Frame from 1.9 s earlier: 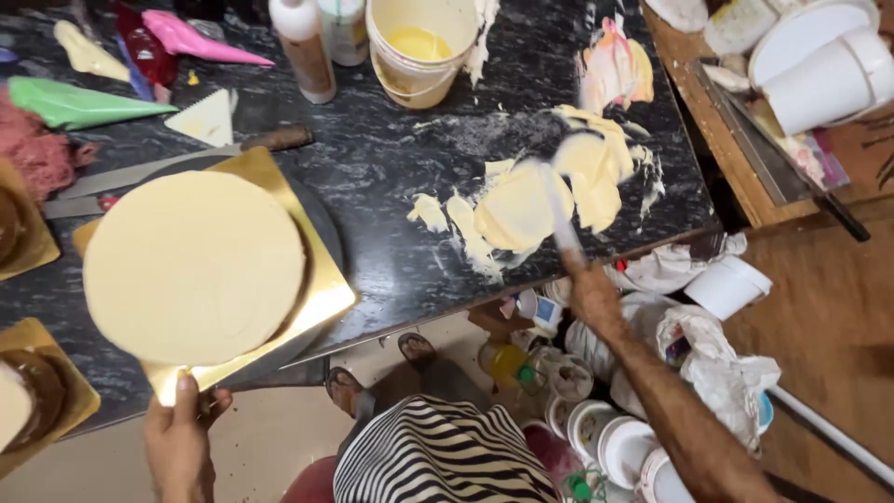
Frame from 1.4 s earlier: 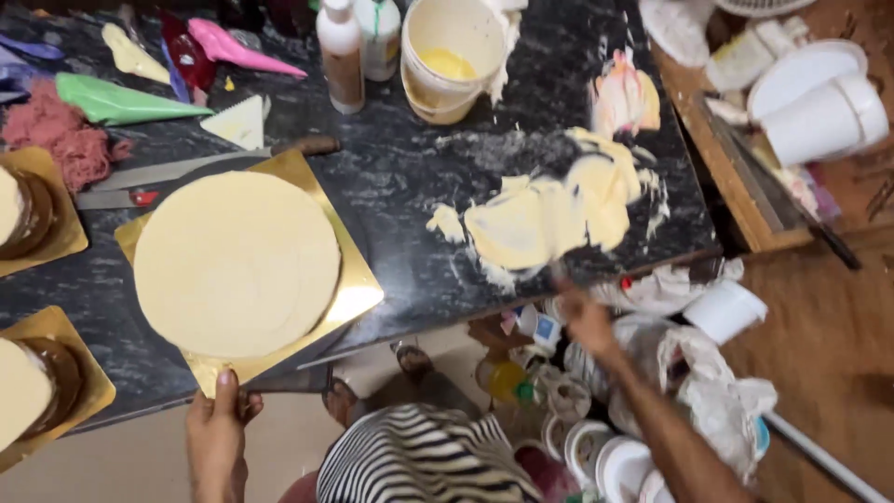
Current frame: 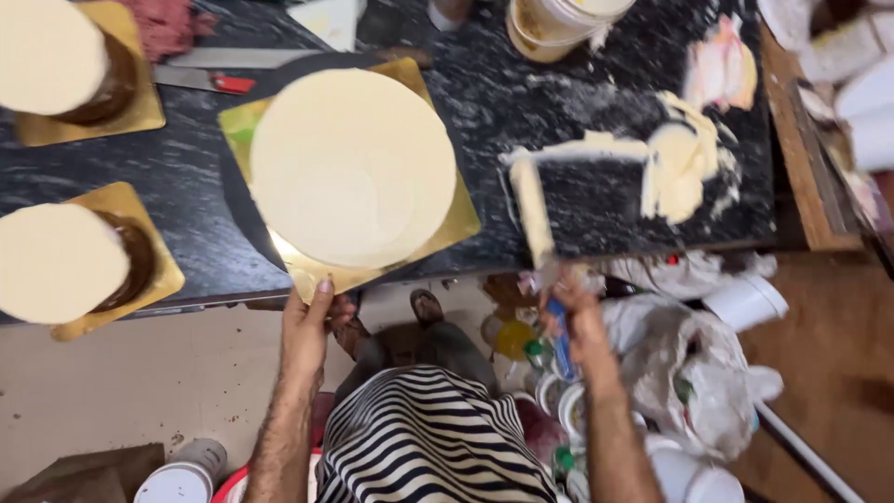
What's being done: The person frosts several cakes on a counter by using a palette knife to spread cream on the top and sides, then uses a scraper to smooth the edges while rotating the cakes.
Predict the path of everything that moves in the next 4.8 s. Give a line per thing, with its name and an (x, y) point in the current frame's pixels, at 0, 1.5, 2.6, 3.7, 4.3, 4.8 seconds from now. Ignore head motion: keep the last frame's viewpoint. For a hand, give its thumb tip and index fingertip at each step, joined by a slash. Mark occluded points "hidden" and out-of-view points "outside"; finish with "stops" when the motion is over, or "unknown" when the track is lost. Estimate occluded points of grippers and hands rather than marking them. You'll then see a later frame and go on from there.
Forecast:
large round cake on gold board: (352, 170) (345, 189) (306, 232) (387, 152) (338, 167) (380, 174)
blue-handled palette knife: (545, 265) (615, 297) hidden (698, 193) (674, 193) (685, 255)
black round cake turntable: (251, 196) (294, 332) (373, 192) (345, 307) (547, 168) (338, 293)
left hand: (325, 282)/(334, 277) (240, 292)/(246, 277) (340, 318)/(328, 300) (323, 269)/(327, 266) (283, 253)/(300, 251) (279, 263)/(290, 264)
right hand: (556, 290)/(551, 266) (635, 324)/(624, 296) unknown

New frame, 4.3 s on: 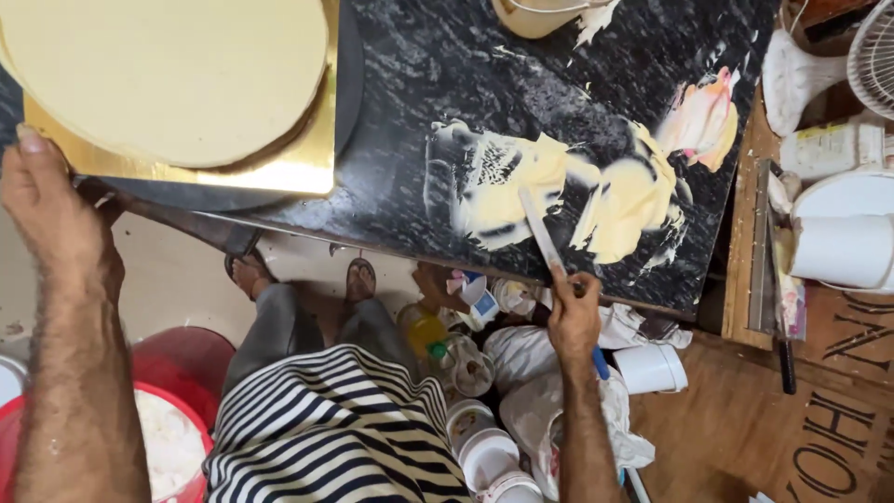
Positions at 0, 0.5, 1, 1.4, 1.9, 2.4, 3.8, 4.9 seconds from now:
large round cake on gold board: (168, 73) (224, 105) outside outside (26, 170) (219, 136) (276, 115) (149, 214)
blue-handled palette knife: (550, 254) (517, 324) (322, 290) outside (411, 263) (573, 274) (505, 294) (224, 213)
black round cake turntable: (223, 196) (182, 223) outside outside outside (132, 151) (281, 225) (129, 194)
left hand: (29, 149)/(69, 155) (31, 160)/(66, 166) outside/(10, 194) outside/(13, 194) outside/(32, 152) (100, 137)/(83, 142) (155, 191)/(186, 187) (148, 255)/(162, 257)
right hand: (551, 289)/(545, 270) (525, 338)/(517, 305) unknown

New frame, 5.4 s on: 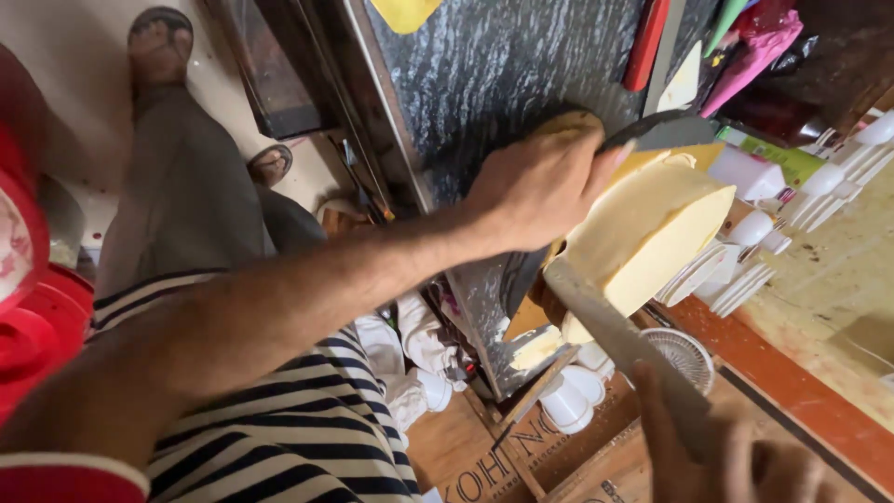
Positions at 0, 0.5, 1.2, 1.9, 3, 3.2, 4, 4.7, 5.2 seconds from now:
large round cake on gold board: (650, 238) (599, 205) (562, 26) (575, 46) (572, 66) (571, 71) (628, 179) (654, 180) (631, 177)
blue-handled palette knife: (636, 352) (588, 371) (567, 380) (568, 352) (565, 350) (561, 357) (715, 161) (707, 158) (605, 315)
black round cake turntable: (636, 140) (536, 245) (566, 184) (520, 211) (556, 178) (565, 169) (576, 105) (601, 87) (633, 105)
left hand: (615, 154)/(588, 171) (620, 122)/(610, 109) (559, 108)/(572, 87) (606, 111)/(568, 92) unknown

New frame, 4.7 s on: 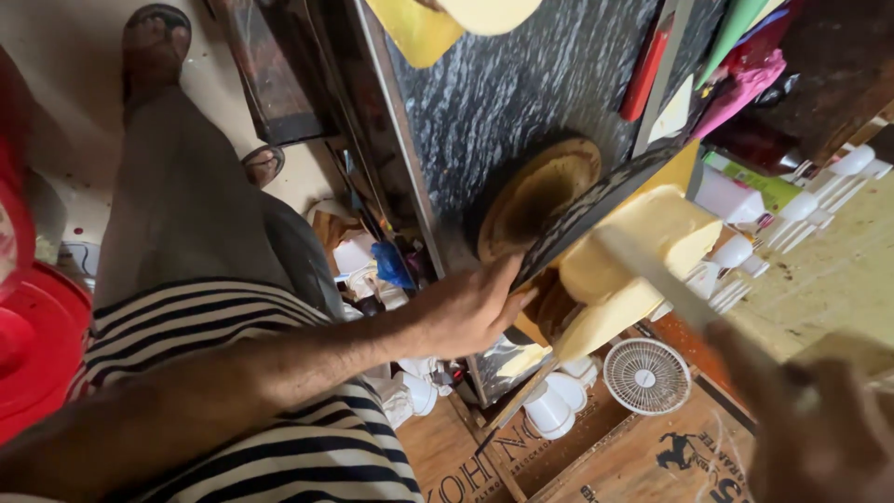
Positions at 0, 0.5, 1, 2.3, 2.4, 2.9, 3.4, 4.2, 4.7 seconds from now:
large round cake on gold board: (636, 265) (616, 250) (575, 181) (544, 202) (544, 202) (596, 293) (620, 322) (636, 290) (567, 241)
blue-handled palette knife: (677, 293) (582, 375) (548, 405) (563, 412) (565, 421) (702, 421) (624, 379) (607, 415) (630, 447)
black round cake turntable: (590, 212) (618, 226) (521, 308) hidden hidden (517, 314) (541, 310) (585, 292) (544, 346)
left hand: (522, 300)/(522, 265) (582, 262)/(572, 235) (567, 246)/(568, 218) outside outside (511, 412)/(499, 331) (493, 392)/(496, 349) (528, 360)/(528, 320) (566, 302)/(548, 291)

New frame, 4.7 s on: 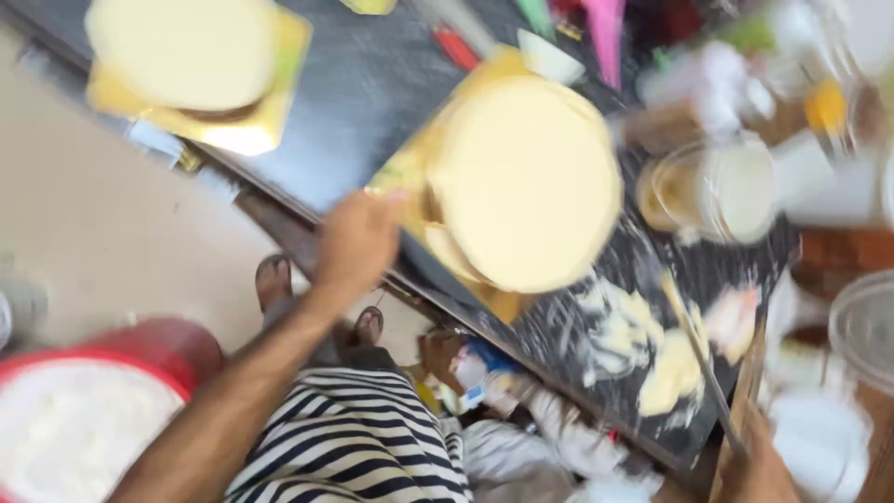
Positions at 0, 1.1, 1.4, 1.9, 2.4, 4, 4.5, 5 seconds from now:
large round cake on gold board: (520, 184) (476, 119) (505, 139) (471, 108) (457, 134) (559, 187) (566, 194) (572, 136)
blue-handled palette knife: (710, 377) (574, 337) (652, 336) (559, 364) (603, 372) hidden (693, 376) (596, 327)
black round cake turntable: (426, 265) (480, 247) (458, 109) (459, 249) (479, 240) (424, 115) (455, 165) (528, 243)
left hand: (396, 194)/(387, 200) (422, 177)/(418, 185) (433, 188)/(432, 190) (396, 184)/(388, 177) (404, 174)/(400, 165) (405, 153)/(411, 151) (450, 119)/(450, 129) (458, 161)/(452, 151)
right hand: (734, 459)/(741, 407) (577, 359)/(580, 345) (592, 359)/(595, 359) (552, 399)/(551, 375) (605, 418)/(607, 397) unknown

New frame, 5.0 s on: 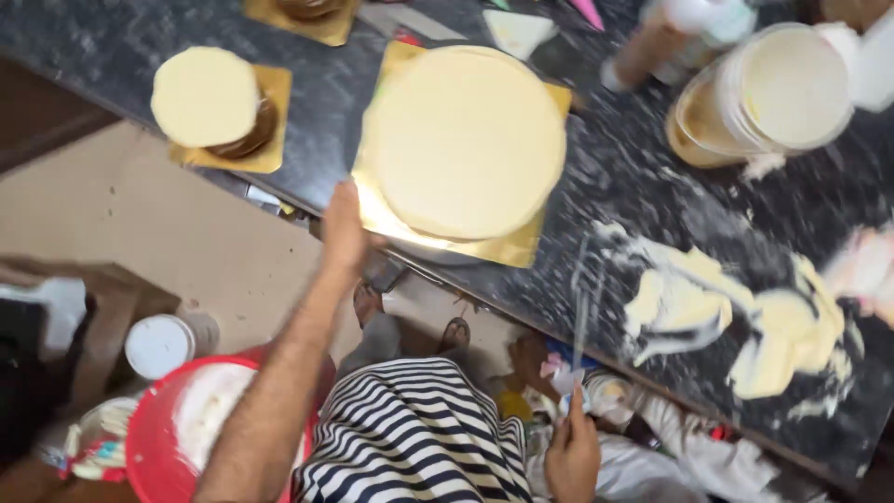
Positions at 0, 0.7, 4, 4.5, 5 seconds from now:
blue-handled palette knife: (580, 342) (534, 315) (598, 365) (820, 452) (729, 361)
black round cake turntable: (433, 251) (460, 130) stops
small layered cake on gold board: (214, 103) (214, 103) (206, 120) (248, 128) (303, 139)
left hand: (346, 187)/(361, 182) (424, 296)/(427, 268) (145, 167)/(157, 166) unknown
right hand: (568, 426)/(589, 388) (530, 341)/(549, 302) (578, 373)/(587, 362) (777, 483)/(814, 473) (697, 407)/(699, 396)

